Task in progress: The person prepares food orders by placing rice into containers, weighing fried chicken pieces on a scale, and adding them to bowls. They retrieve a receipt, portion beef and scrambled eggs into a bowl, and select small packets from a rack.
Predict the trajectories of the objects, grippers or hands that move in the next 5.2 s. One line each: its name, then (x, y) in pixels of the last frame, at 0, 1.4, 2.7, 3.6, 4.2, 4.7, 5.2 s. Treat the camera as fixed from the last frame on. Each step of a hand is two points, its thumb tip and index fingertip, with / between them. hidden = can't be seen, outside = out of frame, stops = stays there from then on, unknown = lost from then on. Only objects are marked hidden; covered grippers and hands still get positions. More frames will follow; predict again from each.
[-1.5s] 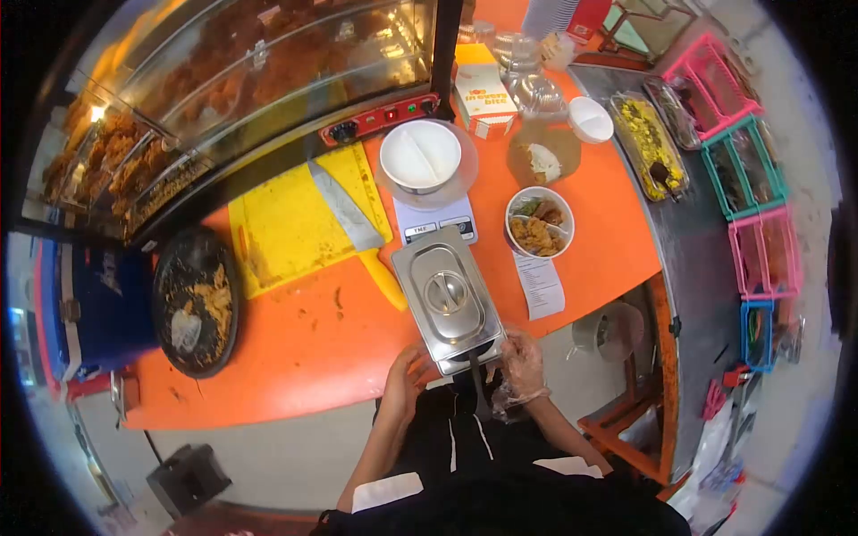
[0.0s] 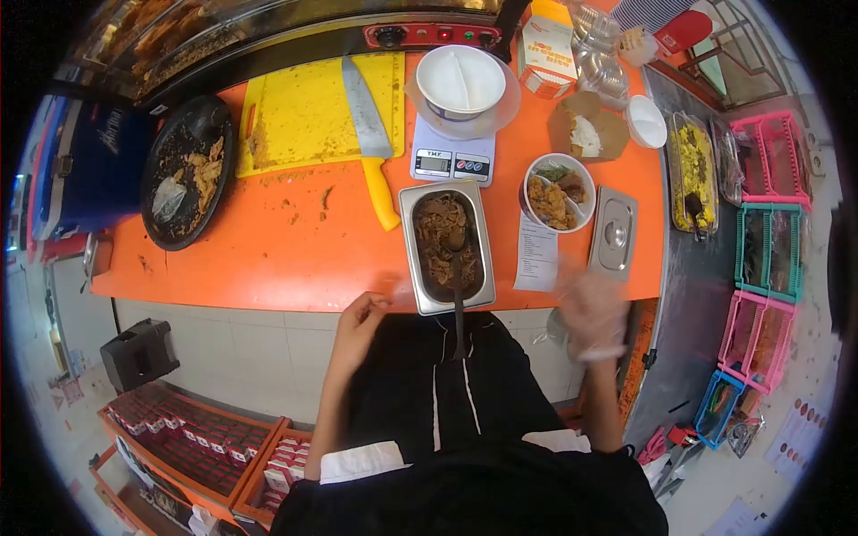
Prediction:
long black serving spoon: (459, 297) (479, 282) (511, 289) (529, 241) (533, 78) (464, 88) (503, 260)
left hand: (381, 302)/(387, 301) (420, 316)/(423, 319) (422, 315)/(423, 318) (365, 294)/(374, 293) (298, 287)/(296, 278) (303, 282)/(301, 269) (383, 303)/(384, 302)
right hand: (563, 287)/(561, 272) (496, 319)/(478, 300) (523, 290)/(511, 292) (576, 237)/(560, 235) (563, 69)/(551, 74) (481, 105)/(469, 74) (512, 265)/(512, 256)

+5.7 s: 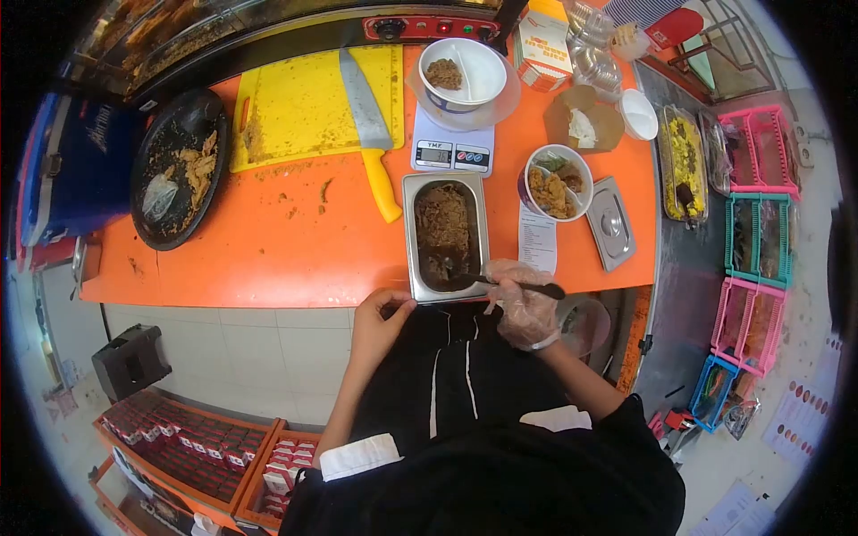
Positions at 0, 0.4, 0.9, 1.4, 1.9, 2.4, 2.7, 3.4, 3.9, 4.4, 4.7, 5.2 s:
long black serving spoon: (499, 281) (508, 262) (511, 253) (506, 263) (522, 241) (564, 104) (482, 91) (467, 72) (467, 83) (469, 105) (556, 150) (492, 253)
left hand: (411, 304)/(407, 302) (410, 304)/(406, 302) (410, 303)/(406, 301) (410, 302)/(405, 299) (350, 279)/(356, 275) (324, 274)/(314, 261) (320, 269)/(310, 255) (318, 251)/(310, 236) stops
right hand: (503, 283)/(492, 282) (525, 254)/(516, 257) (537, 243)/(528, 247) (524, 255)/(509, 255) (559, 234)/(548, 235) (607, 104)/(594, 103) (499, 118)/(491, 96) (466, 68)/(464, 59) (464, 76)/(467, 70) (470, 110)/(465, 94) (603, 149)/(586, 147) (497, 256)/(493, 252)

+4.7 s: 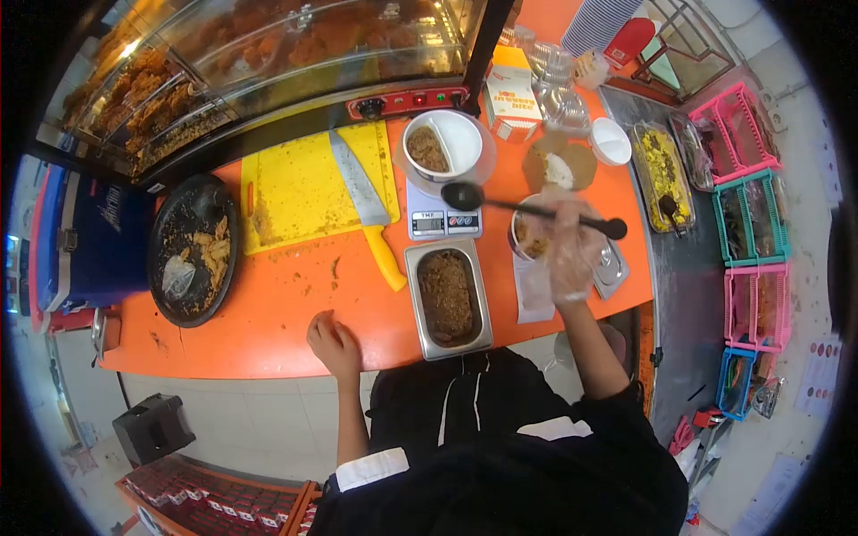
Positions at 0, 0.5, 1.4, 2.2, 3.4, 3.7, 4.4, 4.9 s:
steel pan lid: (610, 269) (610, 269) (610, 269) (610, 269) (629, 278) (523, 294) (453, 302) (449, 297)
long black serving spoon: (530, 209) (490, 307) (512, 242) (494, 183) (470, 325) stops
left hand: (338, 327)/(330, 314) (337, 326)/(330, 313) (337, 326)/(329, 314) (338, 327)/(330, 314) (491, 378)/(509, 360) (476, 372)/(493, 362) (410, 335)/(394, 316) (424, 340)/(417, 335)
right hand: (566, 205)/(551, 205) (493, 310)/(490, 307) (559, 226)/(539, 233) (501, 199)/(505, 176) (634, 283)/(638, 286) (530, 299)/(538, 302) (448, 306)/(454, 300) (466, 303)/(491, 261)

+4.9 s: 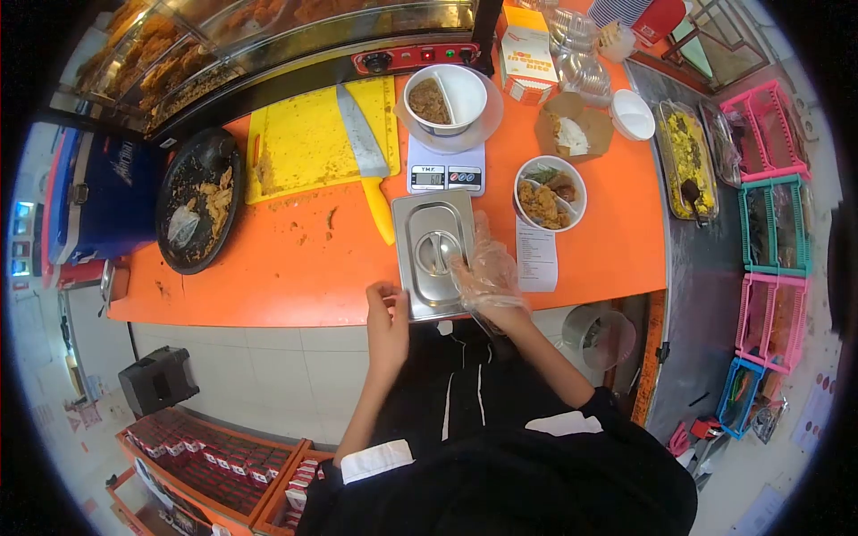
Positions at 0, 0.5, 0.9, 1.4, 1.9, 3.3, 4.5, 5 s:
steel pan of beef: (438, 260) (426, 260) (217, 209) (88, 97) (111, 38) (137, 3) (112, 21) hidden
steel pan lid: (438, 253) (410, 258) (164, 220) (62, 96) hidden hidden hidden hidden
long black serving spoon: (484, 332) (466, 330) (197, 311) hidden hidden hidden hidden hidden
sliding glass warmer door: outside outside outside outside outside outside (137, 55) (132, 59)
left hand: (406, 296)/(401, 290) (396, 279)/(395, 271) (171, 252)/(180, 226) (51, 122)/(61, 112) unknown
right hand: (454, 260)/(486, 219) (453, 261)/(456, 246) (229, 210)/(243, 190) unknown

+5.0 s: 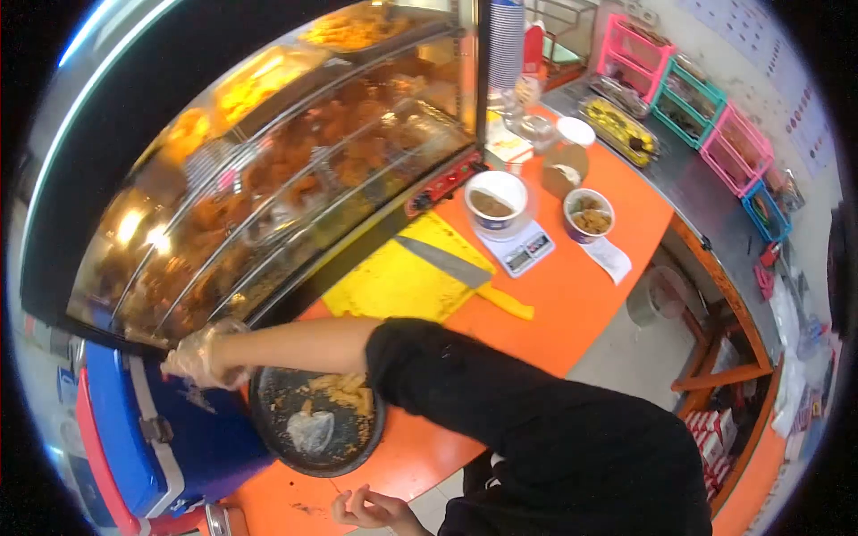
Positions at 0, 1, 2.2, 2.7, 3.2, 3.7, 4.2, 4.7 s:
small black scoop: hidden (630, 128) (602, 107) (606, 108) (617, 119) (631, 143) (638, 151) (634, 153)
left hand: (362, 493)/(356, 488) (630, 133)/(628, 130) (618, 144)/(605, 134) stops
right hand: (199, 385)/(175, 374) (643, 137)/(639, 132) (605, 111)/(604, 100) (609, 103)/(608, 98) (626, 124)/(617, 114) (640, 145)/(634, 140) (646, 151)/(640, 148) (642, 156)/(631, 151)

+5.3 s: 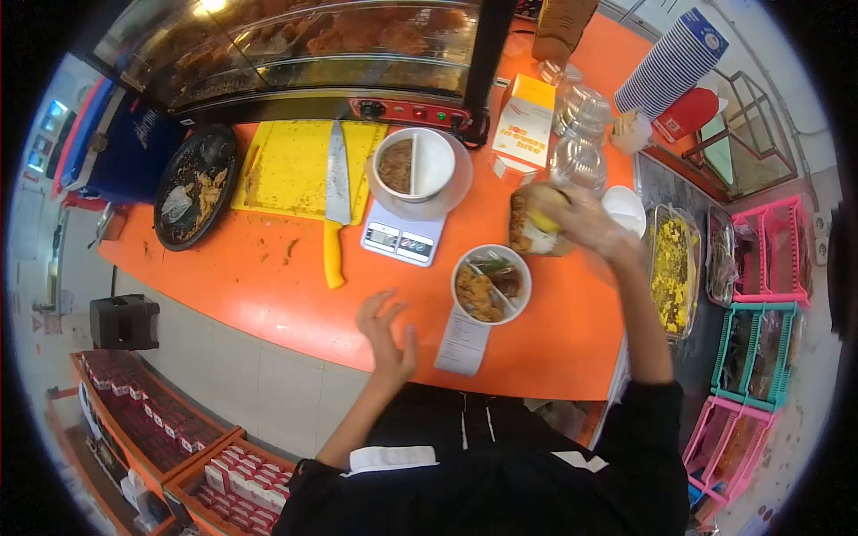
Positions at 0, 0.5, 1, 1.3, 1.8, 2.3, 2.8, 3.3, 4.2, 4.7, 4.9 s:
white divided paper bowl: (414, 165) (414, 165) (414, 165) (414, 165) (414, 165) (414, 165) (416, 163) (416, 163) (416, 162) (419, 153) (479, 210)
small black scoop: (542, 214) (414, 143) (416, 134) (420, 143) (419, 123) (513, 134) (678, 300) (675, 298) (654, 299) stops
left hand: (411, 323)/(401, 302) (262, 280)/(245, 266) (269, 271)/(257, 257) (268, 274)/(256, 261) unknown
right hand: (536, 202)/(539, 199) (435, 167)/(435, 128) (425, 146)/(438, 129) (427, 159)/(438, 140) (434, 155)/(445, 127) (517, 166)/(534, 136) (674, 302)/(687, 297) (672, 305)/(686, 294) (525, 186)/(528, 171) (454, 188)/(454, 170) (525, 240)/(528, 214)

